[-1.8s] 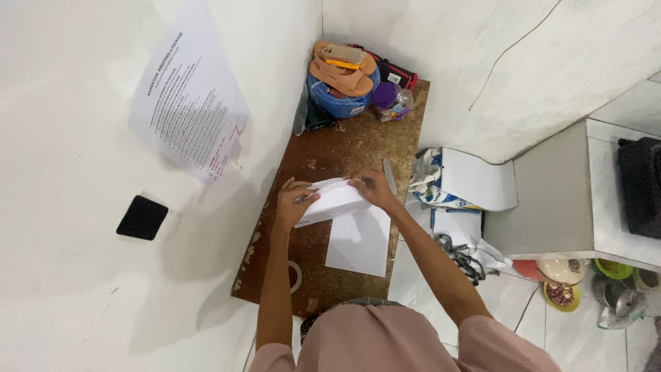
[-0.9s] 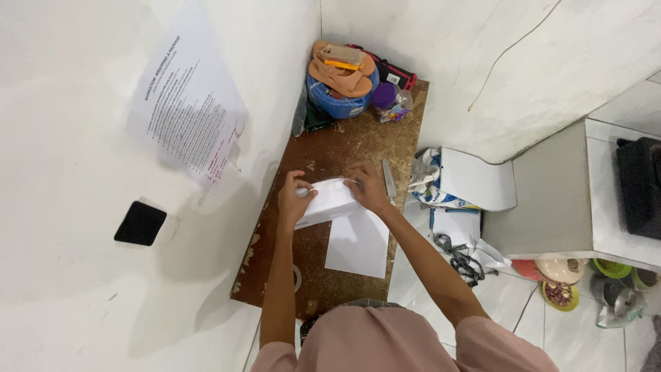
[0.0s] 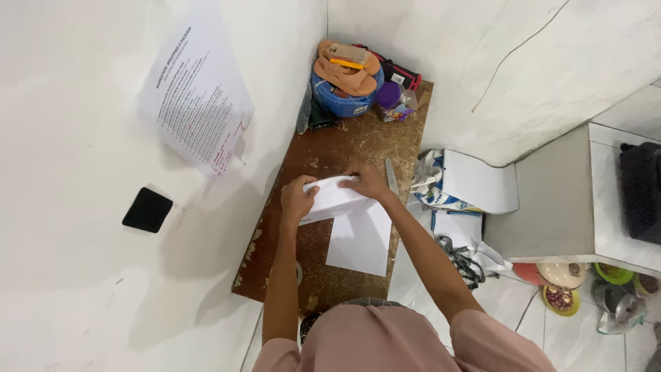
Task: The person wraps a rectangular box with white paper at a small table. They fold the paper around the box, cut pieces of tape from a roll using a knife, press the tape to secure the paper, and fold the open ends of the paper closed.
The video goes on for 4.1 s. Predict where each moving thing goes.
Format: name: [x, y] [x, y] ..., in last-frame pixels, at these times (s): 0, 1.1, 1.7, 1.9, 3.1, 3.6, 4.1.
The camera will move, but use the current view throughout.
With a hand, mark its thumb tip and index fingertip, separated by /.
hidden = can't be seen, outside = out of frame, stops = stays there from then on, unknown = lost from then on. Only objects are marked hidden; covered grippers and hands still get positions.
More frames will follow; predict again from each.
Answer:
left hand: [318, 188]/[314, 181] [315, 186]/[310, 174] [311, 185]/[305, 174] [312, 184]/[306, 175] [305, 187]/[305, 192] [317, 188]/[314, 180] [303, 193]/[287, 179]
right hand: [341, 186]/[344, 178] [333, 183]/[347, 180] [343, 177]/[338, 176] [323, 200]/[323, 187] [313, 192]/[313, 180] [323, 194]/[326, 178] [327, 183]/[335, 180]

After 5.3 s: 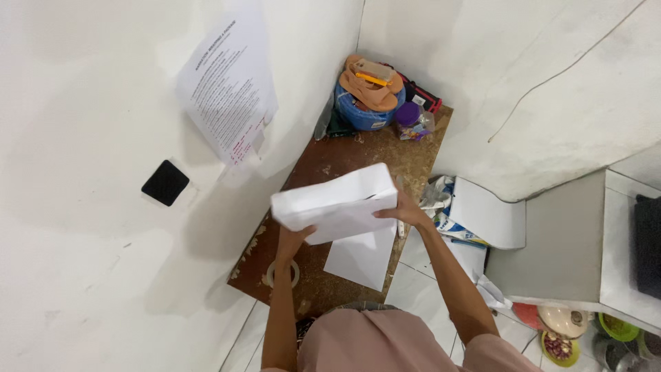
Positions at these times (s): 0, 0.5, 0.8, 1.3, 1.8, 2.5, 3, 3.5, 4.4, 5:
roll of clear tape: [283, 274] [283, 274] [283, 274] [283, 274] [283, 274] [283, 274] [283, 274] [283, 274] [291, 249] [375, 238]
left hand: [317, 227]/[300, 206] [316, 223]/[289, 191] [357, 227]/[353, 204] [364, 214]/[362, 209] [363, 212]/[356, 188] [305, 215]/[301, 201] [314, 224]/[294, 194] [308, 232]/[295, 205] [308, 258]/[280, 235] [385, 264]/[360, 221]
right hand: [376, 217]/[383, 177] [366, 218]/[383, 185] [375, 219]/[375, 201] [384, 207]/[388, 202] [374, 207]/[379, 185] [373, 198]/[373, 183] [368, 225]/[374, 191] [376, 233]/[369, 199] [375, 242]/[379, 221] [375, 266]/[381, 231]

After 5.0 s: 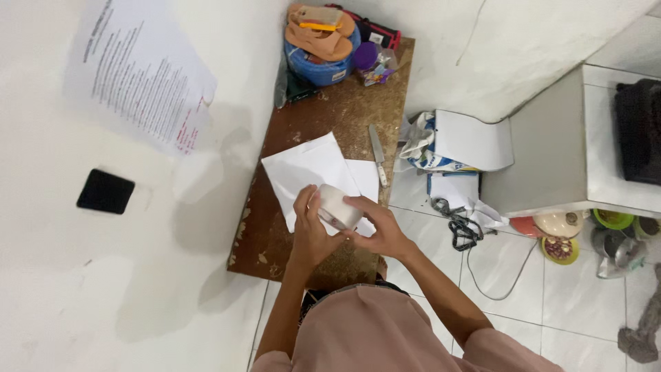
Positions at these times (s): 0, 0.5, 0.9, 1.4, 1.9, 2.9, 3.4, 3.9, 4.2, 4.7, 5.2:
roll of clear tape: [338, 208] [343, 199] [342, 191] [334, 182] [330, 183] [328, 184] [331, 188] [325, 186] [322, 184] [328, 185] [333, 187]
left hand: [356, 230]/[319, 195] [355, 221]/[328, 195] [357, 215]/[326, 188] [348, 205]/[318, 180] [350, 209]/[315, 177] [341, 209]/[314, 169] [348, 208]/[317, 166] [344, 206]/[324, 174] [341, 199]/[322, 176] [355, 207]/[322, 173] [357, 213]/[320, 166]
right hand: [346, 236]/[344, 199] [350, 229]/[357, 198] [348, 220]/[361, 191] [343, 211]/[353, 178] [338, 209]/[353, 178] [352, 181]/[353, 176] [348, 181]/[353, 177] [348, 180]/[349, 160] [351, 181]/[349, 179] [353, 177]/[354, 177] [355, 168]/[353, 169]

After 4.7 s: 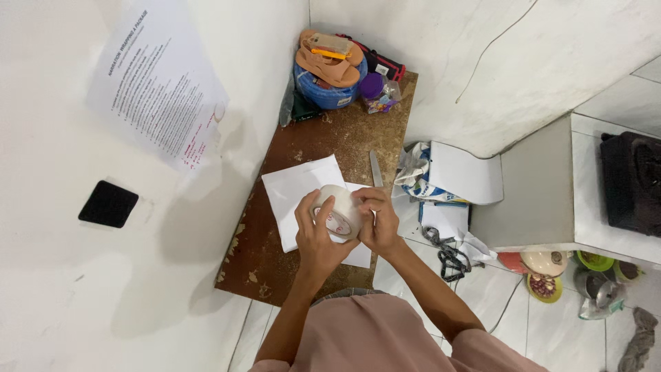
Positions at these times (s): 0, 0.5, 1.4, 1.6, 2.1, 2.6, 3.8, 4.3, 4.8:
roll of clear tape: [338, 212] [342, 213] [356, 221] [355, 220] [353, 224] [356, 231] [333, 223] [341, 216] [339, 218]
knife with white handle: [376, 172] [376, 172] [376, 172] [376, 172] [376, 172] [376, 172] [383, 163] [388, 188] [375, 192]
left hand: [359, 233]/[331, 198] [361, 239]/[329, 190] [369, 244]/[345, 193] [369, 245]/[343, 194] [366, 238]/[343, 196] [368, 241]/[343, 194] [343, 237]/[326, 193] [351, 237]/[331, 188] [352, 238]/[333, 189]
right hand: [362, 204]/[363, 205] [363, 195]/[362, 196] [366, 179]/[366, 180] [366, 179]/[366, 181] [363, 181]/[363, 184] [355, 188]/[357, 187] [384, 187]/[392, 183] [420, 205]/[418, 198] [407, 201]/[406, 195]

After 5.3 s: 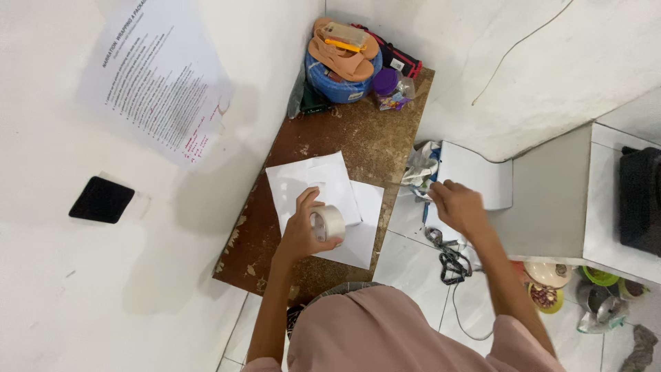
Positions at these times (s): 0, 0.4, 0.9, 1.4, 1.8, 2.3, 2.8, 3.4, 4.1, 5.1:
roll of clear tape: [327, 224] [282, 236] [263, 243] [265, 258] stops
knife with white handle: [421, 194] [373, 182] stops
piece of clear tape: hidden hidden hidden [330, 234] [336, 237] [370, 210] [367, 206] [364, 201] [361, 194] [320, 197]
left hand: [341, 242]/[317, 191] [298, 250]/[268, 212] [288, 240]/[263, 218] [329, 242]/[330, 236] [323, 244]/[320, 236] [314, 231]/[283, 220] [290, 216]/[268, 216] [317, 206]/[294, 179] [321, 194]/[319, 193] [309, 194]/[305, 181]
right hand: [434, 195]/[437, 192] [373, 208]/[377, 201] [365, 208]/[371, 198] [335, 233]/[334, 229] [347, 239]/[345, 240] [359, 222]/[377, 185] [366, 217]/[390, 175] [353, 194]/[388, 160] [370, 190]/[373, 187] [324, 203]/[328, 197]

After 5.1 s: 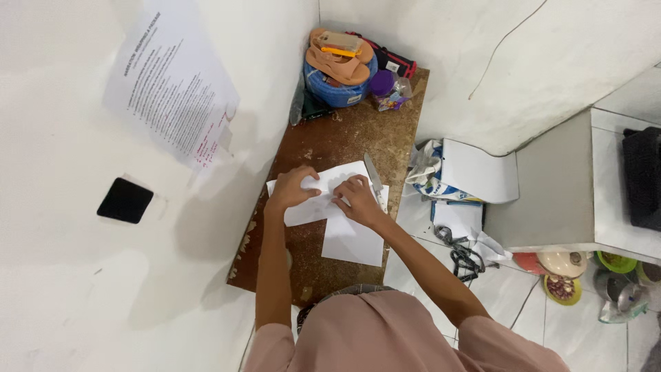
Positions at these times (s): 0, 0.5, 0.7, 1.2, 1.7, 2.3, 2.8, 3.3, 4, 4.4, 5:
piece of clear tape: [330, 196] [320, 196] [320, 197] [333, 194] [355, 195] [352, 194] [352, 193] hidden hidden hidden hidden
left hand: [319, 195]/[315, 182] [315, 195]/[312, 180] [314, 194]/[312, 180] [318, 190]/[316, 181] [351, 207]/[338, 191] [347, 198]/[340, 191] [346, 194]/[339, 194] [345, 194]/[338, 194] [348, 194]/[338, 193] [349, 194]/[340, 191] [345, 190]/[338, 176]
right hand: [334, 202]/[338, 196] [320, 200]/[326, 195] [318, 199]/[325, 193] [343, 187]/[351, 184] [362, 192]/[366, 191] [357, 197]/[361, 193] [357, 193]/[361, 190] [362, 188]/[374, 181] [356, 191]/[361, 186] [355, 189]/[359, 185] [353, 185]/[358, 181]

